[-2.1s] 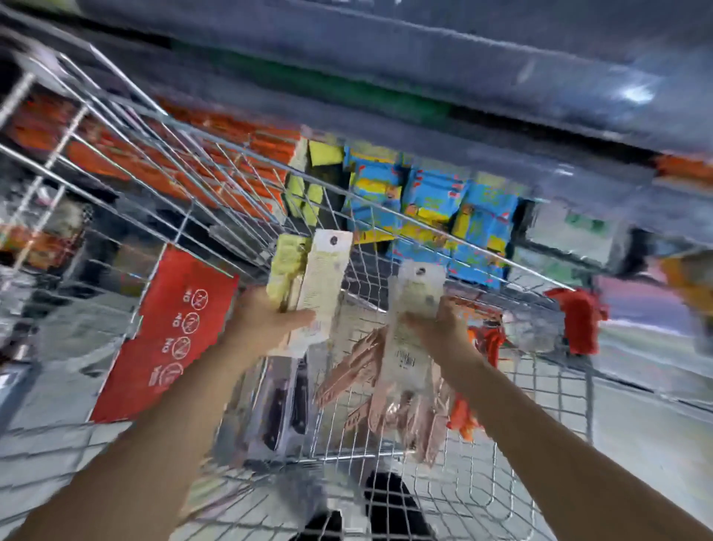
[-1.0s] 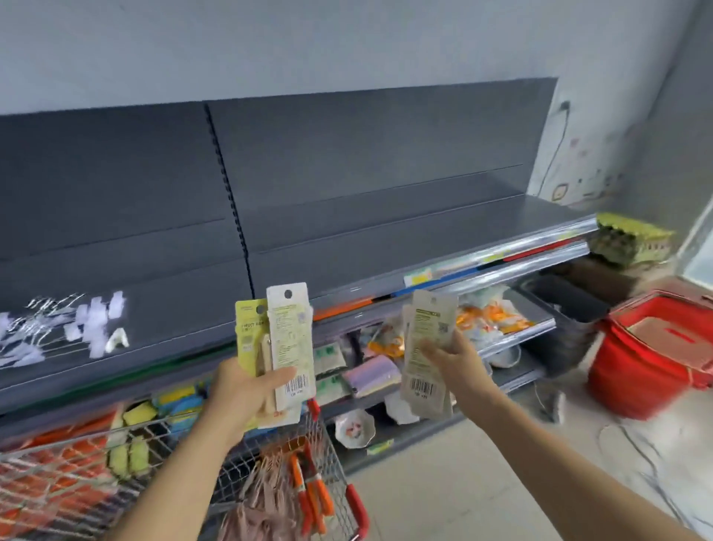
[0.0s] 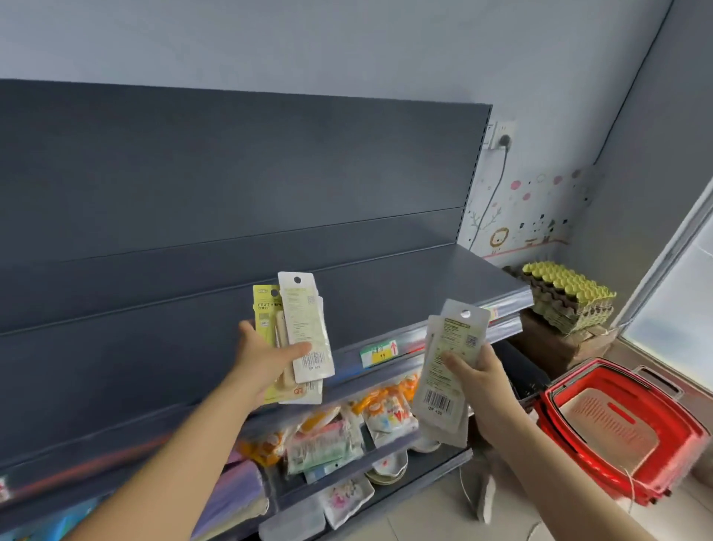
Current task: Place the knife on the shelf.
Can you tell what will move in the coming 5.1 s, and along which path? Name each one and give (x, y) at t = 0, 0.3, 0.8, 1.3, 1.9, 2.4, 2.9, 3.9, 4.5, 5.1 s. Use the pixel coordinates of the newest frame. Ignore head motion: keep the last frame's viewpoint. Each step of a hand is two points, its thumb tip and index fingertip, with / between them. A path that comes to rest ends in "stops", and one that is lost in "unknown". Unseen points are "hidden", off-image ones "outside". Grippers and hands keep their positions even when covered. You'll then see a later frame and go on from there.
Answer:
bunch of yellow and white knife packs: (294, 338) (317, 276) (343, 283) (357, 279) (349, 295) hidden hidden hidden hidden hidden
bunch of white-backed knife packs: (450, 370) (412, 289) (384, 275) (380, 283) (376, 293) hidden hidden hidden hidden hidden
left hand: (310, 343)/(271, 327) (327, 296)/(299, 276) (348, 305)/(309, 285) (342, 301)/(322, 289) (147, 488)/(121, 462) unknown
right hand: (444, 355)/(446, 342) (410, 279)/(416, 277) (375, 276)/(376, 270) (375, 290)/(369, 272) (219, 375)/(196, 355) outside outside outside outside outside

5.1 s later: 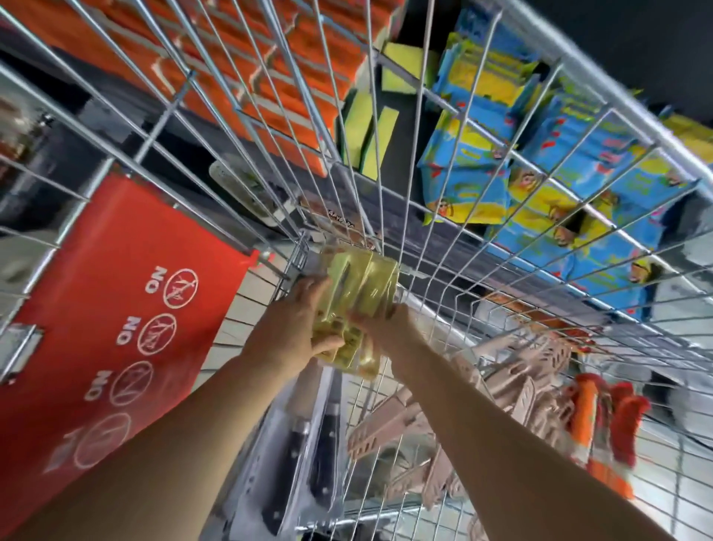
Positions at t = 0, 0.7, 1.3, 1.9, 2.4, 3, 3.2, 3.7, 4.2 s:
bunch of yellow-green knife packs: (354, 307) (405, 334) (411, 339) (420, 345) (447, 355) (427, 352) (413, 341) (395, 339) (390, 343)
left hand: (343, 343)/(329, 271) (412, 377)/(387, 320) (390, 332)/(364, 271) (408, 340)/(370, 280) (422, 336)/(369, 266) (380, 324)/(370, 283) (370, 333)/(359, 306) (375, 333)/(356, 300) (376, 352)/(375, 324)
right hand: (344, 317)/(368, 316) (408, 352)/(436, 331) (421, 344)/(453, 325) (424, 346)/(452, 329) (478, 368)/(499, 356) (440, 360)/(459, 350) (434, 350)/(439, 339) (398, 342)/(443, 322) (400, 358)/(424, 330)

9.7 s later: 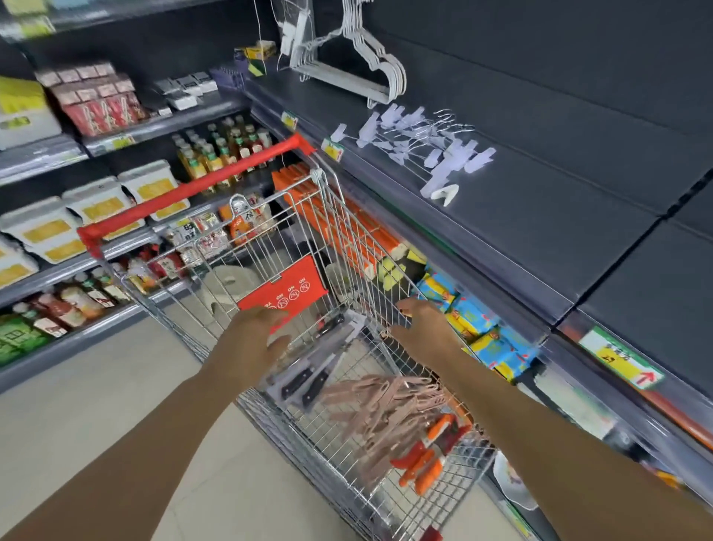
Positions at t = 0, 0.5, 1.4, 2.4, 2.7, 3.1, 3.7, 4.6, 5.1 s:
fanned bunch of pink sheathed knives: hidden hidden hidden (376, 374) (378, 379) (370, 381) (368, 384) (374, 383) (363, 352)
slim bunch of pink sheathed knives: hidden hidden hidden (406, 406) (398, 409) (394, 407) (397, 417) (408, 434) (416, 404)
left hand: (286, 337)/(285, 313) (324, 306)/(331, 292) (359, 375)/(365, 365) (365, 381)/(361, 374) (370, 393)/(378, 380) (375, 406)/(379, 391) (383, 416)/(378, 405) (361, 401)/(369, 392) (352, 376)/(357, 371)
right hand: (395, 324)/(398, 300) (407, 319)/(416, 310) (388, 396)/(391, 376) (400, 422)/(405, 425) (387, 416)/(393, 424) (389, 412)/(408, 428) (387, 415)/(387, 425) (393, 433)/(397, 434) (399, 407)/(405, 403)

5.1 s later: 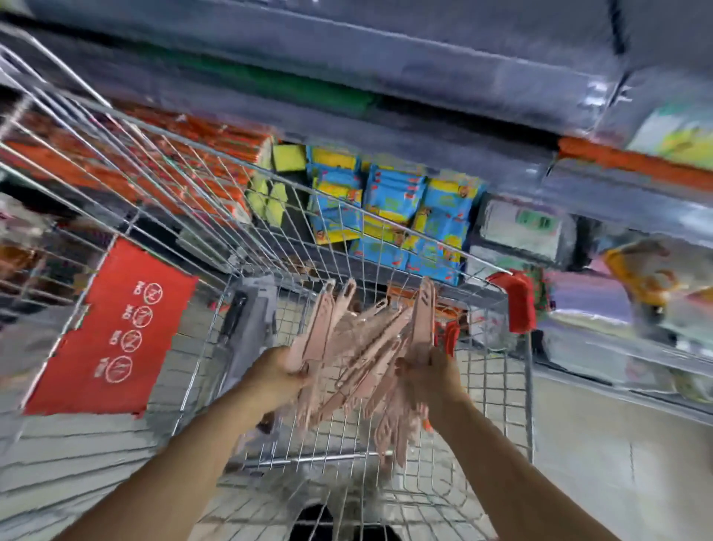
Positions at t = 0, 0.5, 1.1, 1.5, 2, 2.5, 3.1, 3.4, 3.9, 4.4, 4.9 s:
fanned bunch of pink sheathed knives: (316, 340) (151, 332) hidden hidden hidden outside outside outside outside hidden hidden
slim bunch of pink sheathed knives: (419, 351) (515, 370) hidden hidden hidden outside outside outside outside hidden hidden
left hand: (315, 373)/(316, 360) (223, 357)/(238, 331) unknown
right hand: (396, 366)/(404, 357) (459, 331)/(467, 349) unknown

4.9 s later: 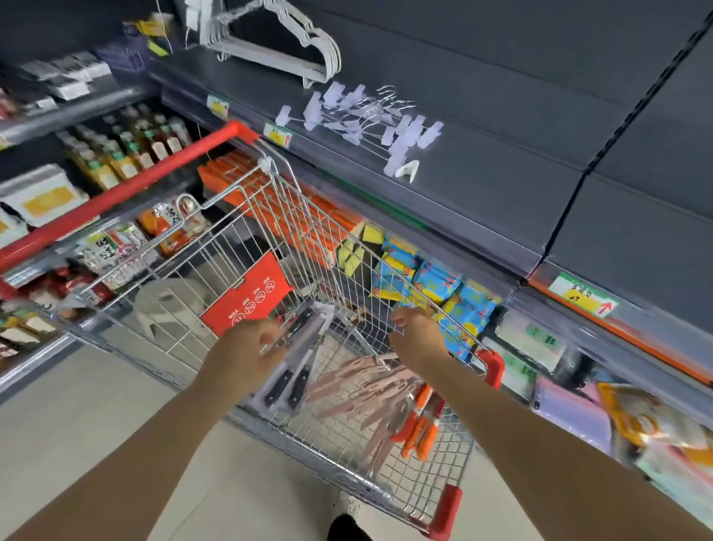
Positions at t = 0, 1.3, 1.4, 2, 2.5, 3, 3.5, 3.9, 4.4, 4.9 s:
small bunch of pink sheathed knives: hidden hidden hidden (365, 360) (365, 364) (343, 364) (354, 361) (396, 362) (399, 368) (401, 342)
pair of pink sheathed knives: hidden (334, 362) (334, 362) (334, 362) (334, 362) (334, 362) (334, 362) (355, 371) (359, 371) (353, 322)
left hand: (284, 345)/(282, 331) (324, 346)/(329, 334) (329, 350)/(333, 338) (335, 366)/(337, 355) (336, 375)/(332, 364) (323, 368)/(319, 357) (328, 377)/(327, 366) (361, 391)/(364, 375) (360, 386)/(361, 379) (367, 322)/(367, 320)
right hand: (399, 331)/(389, 311) (387, 360)/(386, 352) (385, 363)/(382, 355) (383, 366)/(378, 343) (386, 365)/(386, 358) (362, 365)/(359, 357) (370, 367)/(371, 368) (408, 377)/(410, 380) (409, 384)/(410, 386) (412, 364)/(412, 367)

